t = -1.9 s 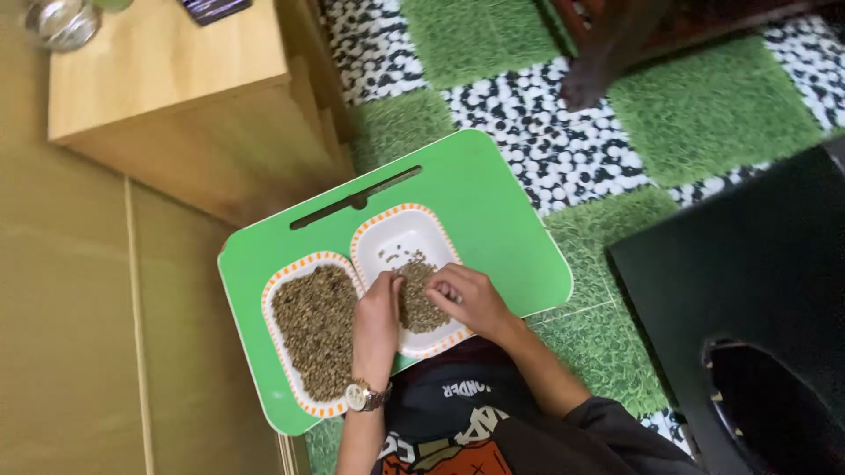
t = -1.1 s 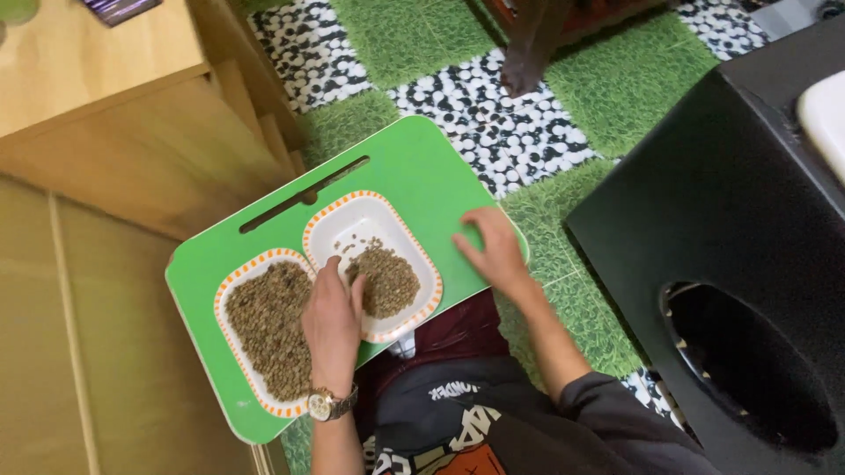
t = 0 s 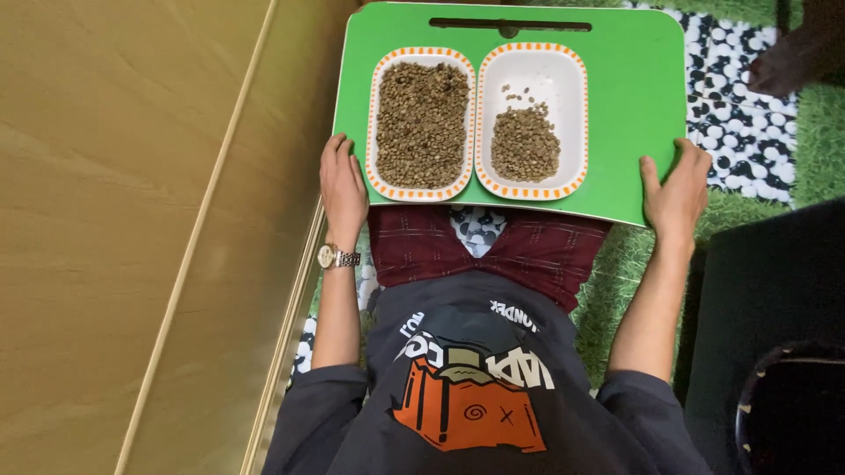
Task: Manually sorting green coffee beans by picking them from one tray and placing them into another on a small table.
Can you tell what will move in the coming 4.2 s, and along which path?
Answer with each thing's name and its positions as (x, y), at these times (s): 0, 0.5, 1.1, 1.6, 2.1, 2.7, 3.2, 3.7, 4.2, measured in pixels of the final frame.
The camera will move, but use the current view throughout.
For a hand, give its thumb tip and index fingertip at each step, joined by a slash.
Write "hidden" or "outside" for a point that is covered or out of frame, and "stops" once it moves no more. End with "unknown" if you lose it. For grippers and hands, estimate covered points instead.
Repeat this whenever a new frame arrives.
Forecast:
green coffee bean: hidden hidden hidden hidden (414, 76) (490, 101) hidden hidden hidden
left hand: (355, 158)/(349, 142) (373, 110)/(367, 97) (397, 81)/(398, 72) (399, 84)/(403, 79) (413, 85)/(420, 77) (487, 98)/(498, 84) (497, 93)/(501, 84) (507, 143)/(506, 102) (397, 76)/(396, 63)
right hand: (645, 160)/(683, 143) (643, 158)/(680, 138) (640, 144)/(672, 123) (577, 100)/(581, 80) (472, 100)/(471, 94) (487, 119)/(490, 126) (497, 123)/(494, 130) (509, 152)/(511, 146) (520, 128)/(522, 119)

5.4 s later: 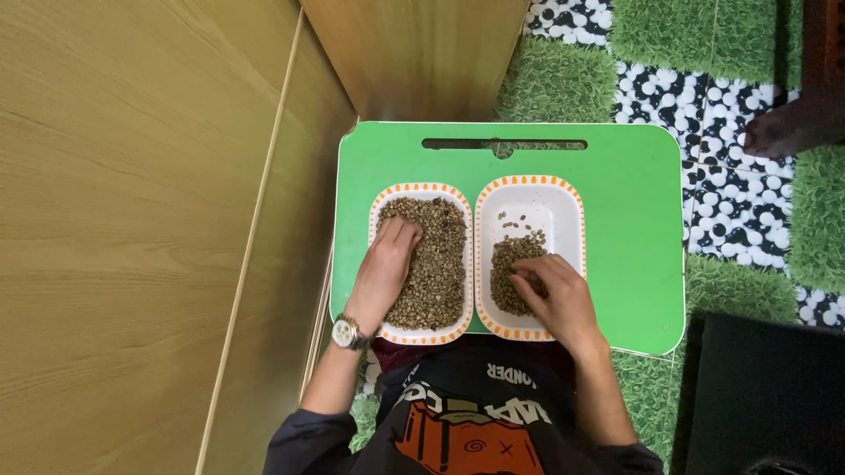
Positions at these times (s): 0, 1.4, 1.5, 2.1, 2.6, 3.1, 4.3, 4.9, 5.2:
green coffee bean: hidden (484, 270) (493, 273) (523, 264) hidden hidden hidden hidden hidden
left hand: (416, 237)/(422, 235) (478, 275)/(480, 270) (490, 276)/(492, 272) (500, 270)/(501, 268) (528, 264)/(514, 261) (452, 236)/(436, 227) (420, 244)/(423, 243) (477, 279)/(480, 276) (484, 283)/(481, 279)
right hand: (518, 278)/(516, 269) (490, 281)/(494, 264) (490, 278)/(494, 271) (528, 267)/(527, 265) (547, 266)/(545, 259) (542, 268)/(540, 263) (515, 274)/(514, 268) (481, 275)/(484, 278) (490, 274)/(492, 278)

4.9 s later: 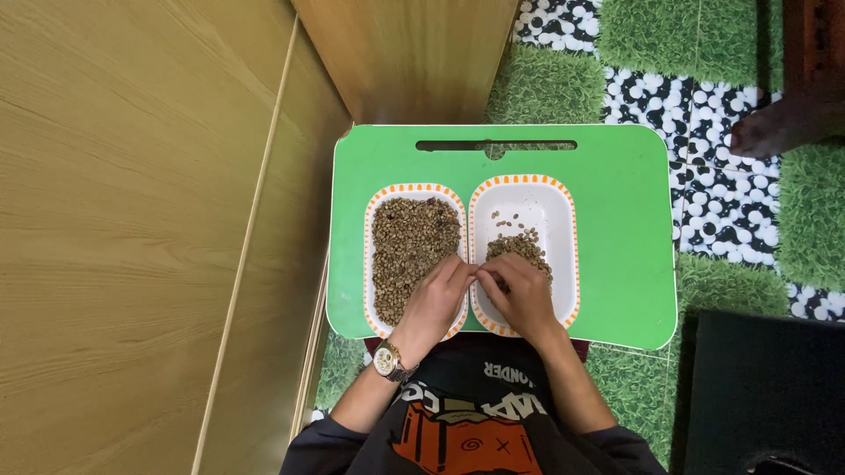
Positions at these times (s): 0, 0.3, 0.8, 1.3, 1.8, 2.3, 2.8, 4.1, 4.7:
green coffee bean: (477, 270) (484, 273) (496, 273) (515, 265) hidden hidden hidden hidden hidden
left hand: (474, 274)/(477, 271) (482, 278)/(478, 274) (495, 273)/(489, 274) (501, 270)/(497, 269) (526, 266)/(525, 258) (427, 239)/(405, 229) (416, 239)/(410, 238) (493, 280)/(494, 278) (500, 271)/(503, 264)
right hand: (479, 271)/(481, 274) (487, 270)/(490, 273) (499, 278)/(507, 272) (519, 269)/(523, 265) (543, 265)/(545, 264) (542, 265)/(545, 265) (529, 268)/(529, 268) (500, 273)/(496, 277) (512, 274)/(513, 270)

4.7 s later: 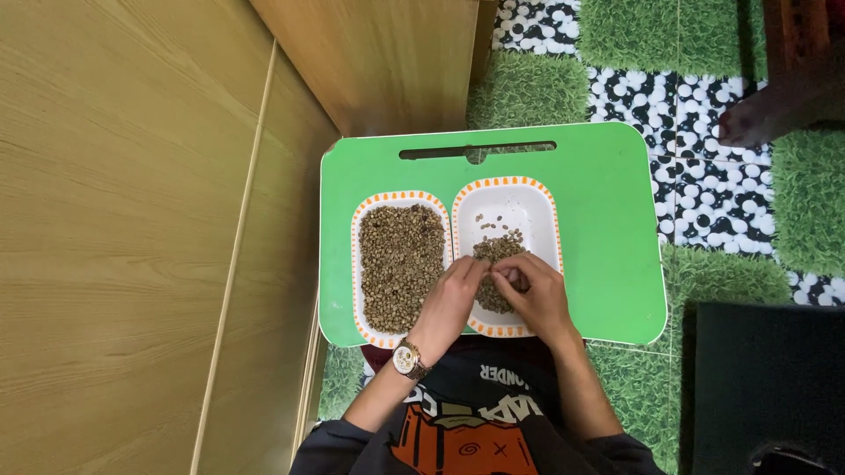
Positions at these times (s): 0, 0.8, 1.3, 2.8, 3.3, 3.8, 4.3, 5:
green coffee bean: hidden hidden hidden (466, 270) (515, 276) hidden hidden hidden
left hand: (482, 275)/(486, 267) (460, 259)/(449, 251) (407, 255)/(400, 249) (463, 275)/(471, 273) (507, 275)/(488, 275) (424, 251)/(407, 247) (401, 248)/(394, 245) (403, 255)/(406, 255)
right hand: (496, 277)/(497, 273) (504, 267)/(507, 269) (505, 275)/(508, 275) (472, 272)/(468, 269) (521, 281)/(522, 277) (524, 278)/(526, 275) (522, 279)/(522, 276) (514, 277)/(515, 273)

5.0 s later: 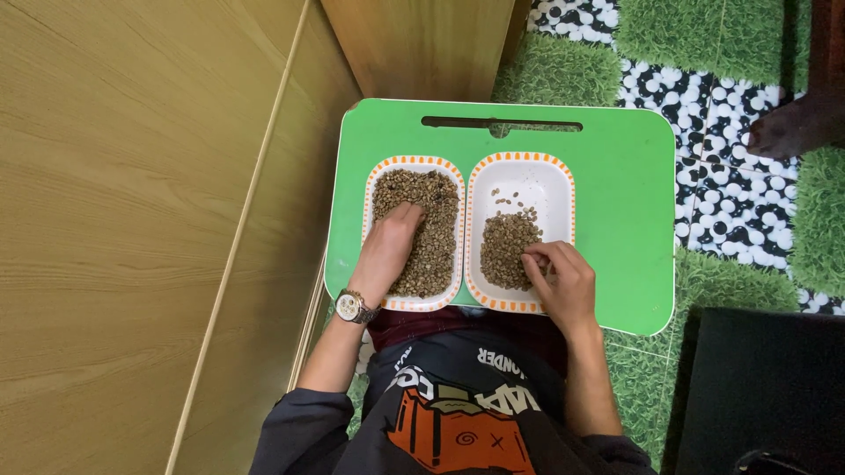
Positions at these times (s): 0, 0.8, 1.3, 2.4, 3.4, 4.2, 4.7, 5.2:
green coffee bean: hidden hidden hidden hidden (426, 222) (455, 240) (503, 241) hidden
left hand: (420, 219)/(422, 220) (503, 250)/(499, 240) (479, 223)/(463, 227) (420, 218)/(417, 221) (424, 224)/(426, 224) (460, 244)/(456, 243) (487, 245)/(480, 241) (479, 239)/(503, 234)
right hand: (527, 255)/(529, 251) (511, 249)/(513, 245) (556, 224)/(556, 220) (501, 244)/(503, 239) (455, 245)/(455, 237) (463, 247)/(460, 243) (507, 245)/(507, 240) (522, 250)/(521, 247)

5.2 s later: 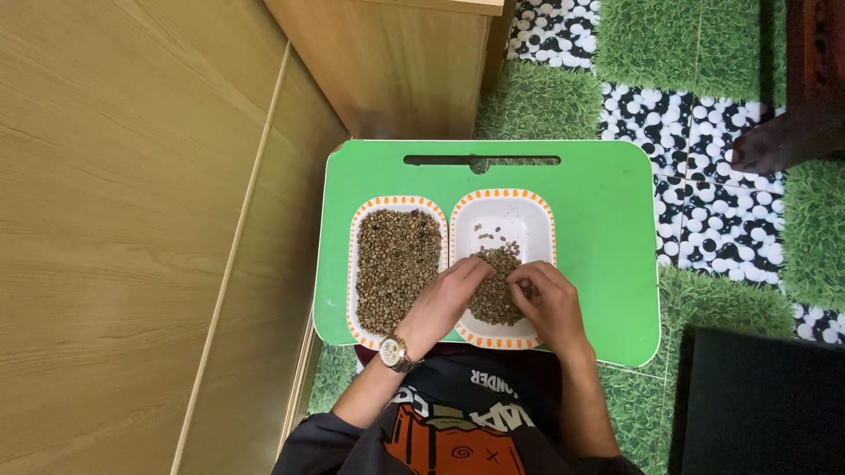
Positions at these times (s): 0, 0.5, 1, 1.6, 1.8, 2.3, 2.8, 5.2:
green coffee bean: hidden hidden hidden hidden (423, 254) (477, 282) (498, 283) hidden
left hand: (467, 280)/(490, 273) (404, 254)/(400, 252) (413, 261)/(409, 259) (411, 258)/(413, 257) (423, 263)/(427, 262) (470, 288)/(476, 284) (477, 283)/(481, 285) (420, 260)/(416, 260)
right hand: (512, 286)/(510, 284) (510, 286)/(510, 282) (505, 283)/(507, 280) (493, 282)/(496, 280) (489, 285)/(492, 281) (479, 286)/(483, 286) (501, 289)/(502, 283) unknown

